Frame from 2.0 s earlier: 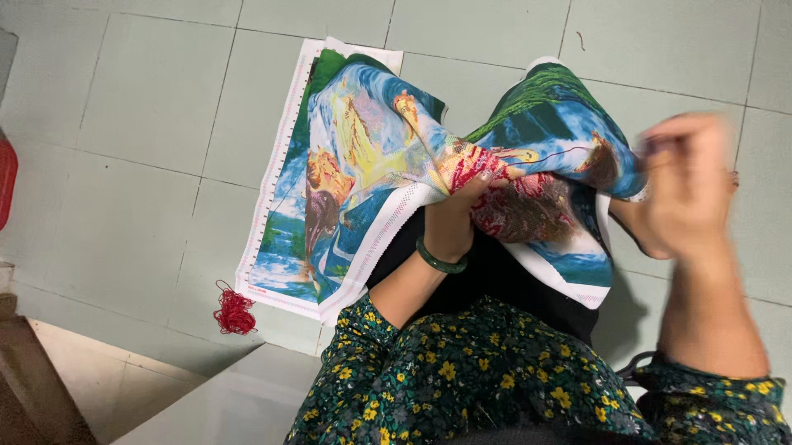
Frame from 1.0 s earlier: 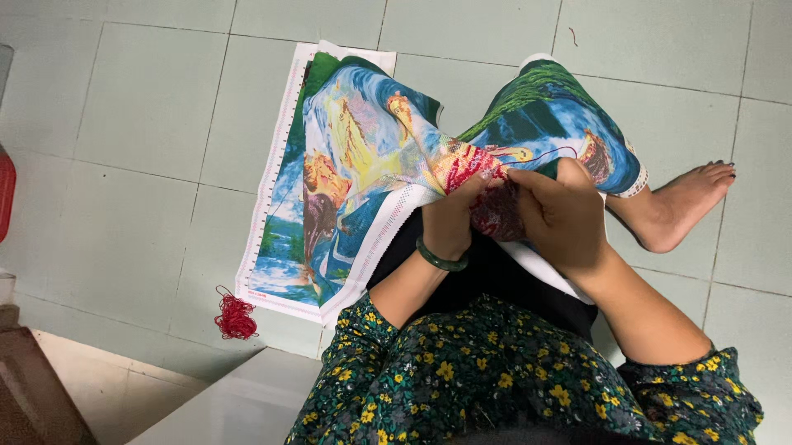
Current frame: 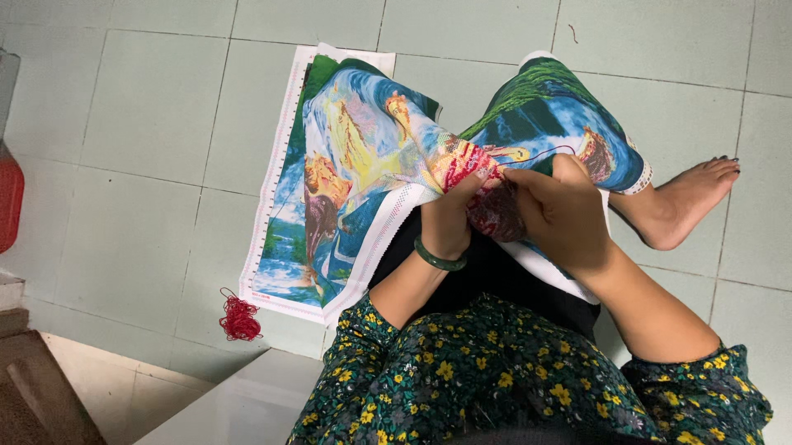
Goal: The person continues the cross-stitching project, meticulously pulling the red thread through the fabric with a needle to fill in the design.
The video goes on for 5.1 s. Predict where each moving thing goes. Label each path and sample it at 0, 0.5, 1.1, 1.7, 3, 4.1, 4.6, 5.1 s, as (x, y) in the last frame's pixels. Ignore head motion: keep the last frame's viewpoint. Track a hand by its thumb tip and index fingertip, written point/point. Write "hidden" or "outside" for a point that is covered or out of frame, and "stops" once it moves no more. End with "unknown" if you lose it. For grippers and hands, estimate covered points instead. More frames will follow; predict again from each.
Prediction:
needle with red thread: (500, 172) (502, 173) (502, 177) (502, 173) (505, 168) (633, 225) (557, 173) (516, 170)
dark green needle grip pad: hidden hidden hidden (530, 168) hidden hidden (561, 202) hidden
left hand: (476, 167)/(461, 145) (471, 178)/(460, 159) (483, 166)/(469, 146) (485, 185)/(474, 168) (487, 187)/(465, 160) (496, 188)/(473, 165) (478, 176)/(450, 150) (489, 184)/(473, 166)
right hand: (526, 182)/(508, 176) (528, 182)/(511, 179) (520, 173)/(510, 178) (509, 171)/(525, 168) (535, 161)/(519, 148) (656, 251)/(651, 245) (582, 182)/(586, 175) (525, 168)/(521, 169)

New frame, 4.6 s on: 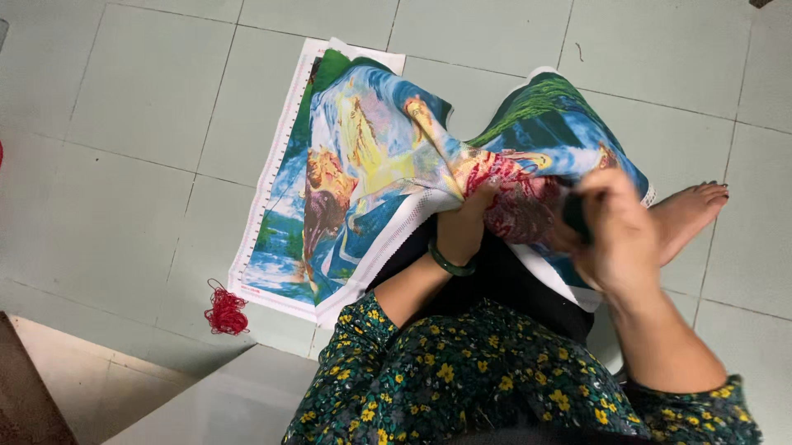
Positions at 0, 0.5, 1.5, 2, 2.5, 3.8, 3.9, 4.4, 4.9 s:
needle with red thread: (572, 185) (527, 180) (502, 176) (567, 184) (734, 243) (534, 219) (567, 203) (507, 175) (501, 181)
dark green needle grip pad: (574, 214) hidden hidden hidden hidden (543, 238) (573, 225) (560, 173) (555, 181)
left hand: (489, 183)/(462, 155) (498, 192)/(481, 173) (473, 176)/(458, 155) (483, 184)/(466, 156) (462, 172)/(432, 146) (461, 176)/(455, 150) (459, 176)/(453, 151) (467, 185)/(460, 160) (455, 186)/(445, 160)
right hand: (596, 196)/(599, 189) (535, 179)/(532, 180) (514, 195)/(510, 178) (598, 187)/(588, 193) (785, 301)/(762, 249) (548, 224)/(543, 213) (567, 225)/(569, 205) (537, 185)/(516, 177) (532, 190)/(512, 179)

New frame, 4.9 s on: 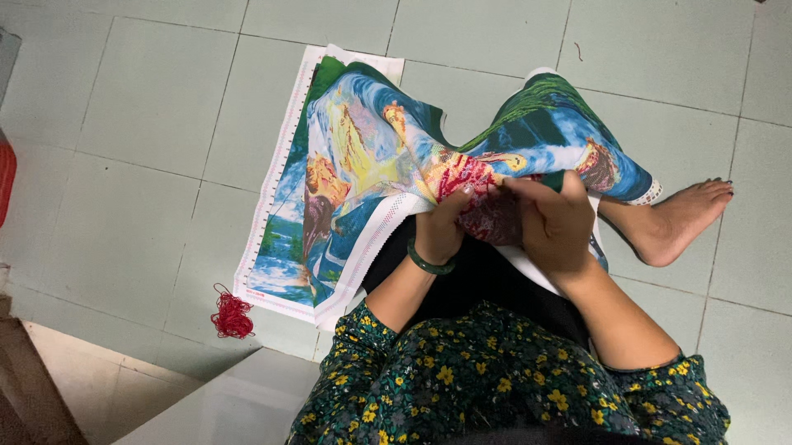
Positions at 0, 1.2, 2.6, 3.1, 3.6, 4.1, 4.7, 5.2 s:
left hand: (454, 188)/(445, 162) (469, 188)/(457, 162) (464, 179)/(440, 155) (477, 180)/(452, 156) (475, 182)/(448, 153) (481, 182)/(456, 153) (480, 184)/(456, 156) (487, 188)/(463, 157)
right hand: (529, 190)/(509, 179) (518, 188)/(507, 181) (506, 172)/(501, 178) (506, 179)/(509, 178) (509, 174)/(506, 178) (505, 174)/(501, 179) (503, 176)/(502, 179) (529, 185)/(518, 178)

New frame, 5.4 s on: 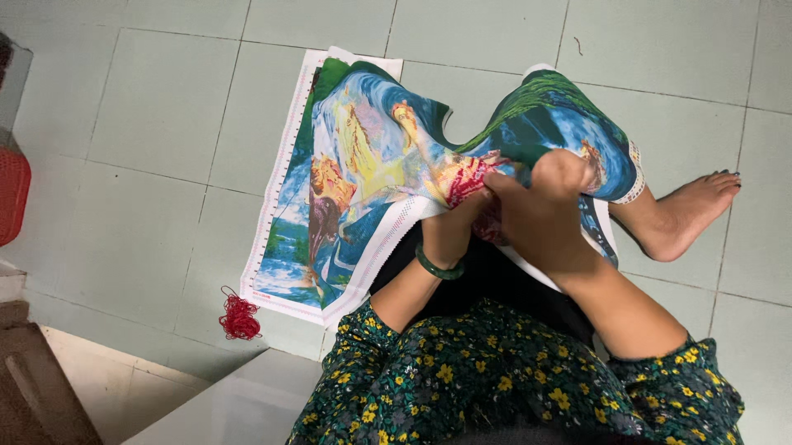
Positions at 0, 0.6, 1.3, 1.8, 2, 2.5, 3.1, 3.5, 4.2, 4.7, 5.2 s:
needle with red thread: (486, 179) (708, 200) (489, 187) (480, 177) (480, 175) (478, 176) (479, 176) (480, 176) (483, 181) stops
dark green needle grip pad: hidden (730, 214) (525, 169) (527, 168) (525, 168) (518, 167) (517, 165) (517, 165) hidden hidden hidden
left hand: (489, 193)/(464, 161) (459, 183)/(430, 152) (452, 180)/(439, 157) (450, 178)/(437, 157) (452, 181)/(438, 159) (451, 181)/(434, 156) (456, 184)/(437, 158) stops
right hand: (517, 184)/(492, 179) (732, 232)/(723, 236) (512, 187)/(496, 194) (499, 179)/(489, 178) (500, 178)/(487, 175) (499, 176)/(482, 176) (503, 177)/(488, 184) (503, 177)/(483, 182) (494, 174)/(493, 183) (495, 174)/(493, 182) (500, 179)/(496, 184)

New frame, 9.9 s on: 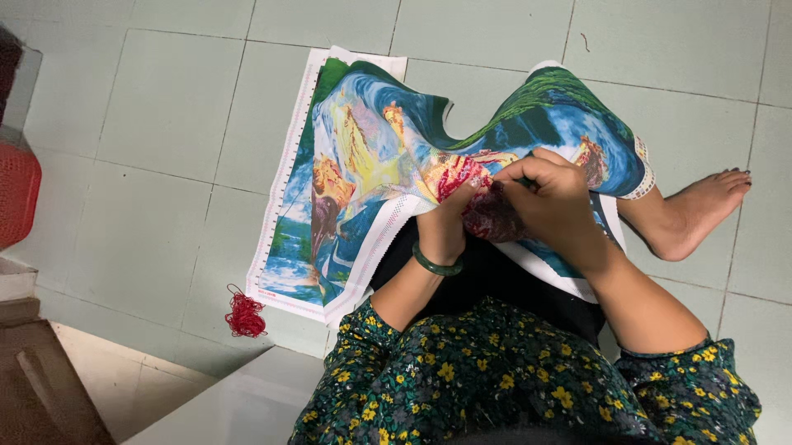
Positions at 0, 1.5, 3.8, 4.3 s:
needle with red thread: (490, 179) (491, 180) (743, 215) (490, 178)
dark green needle grip pad: (526, 182) hidden (767, 227) (533, 170)
left hand: (467, 177)/(449, 155) (473, 177)/(456, 156) (475, 179)/(477, 163) (472, 182)/(460, 158)
right hand: (504, 180)/(503, 182) (501, 178)/(503, 175) (749, 218)/(759, 198) (512, 184)/(497, 179)

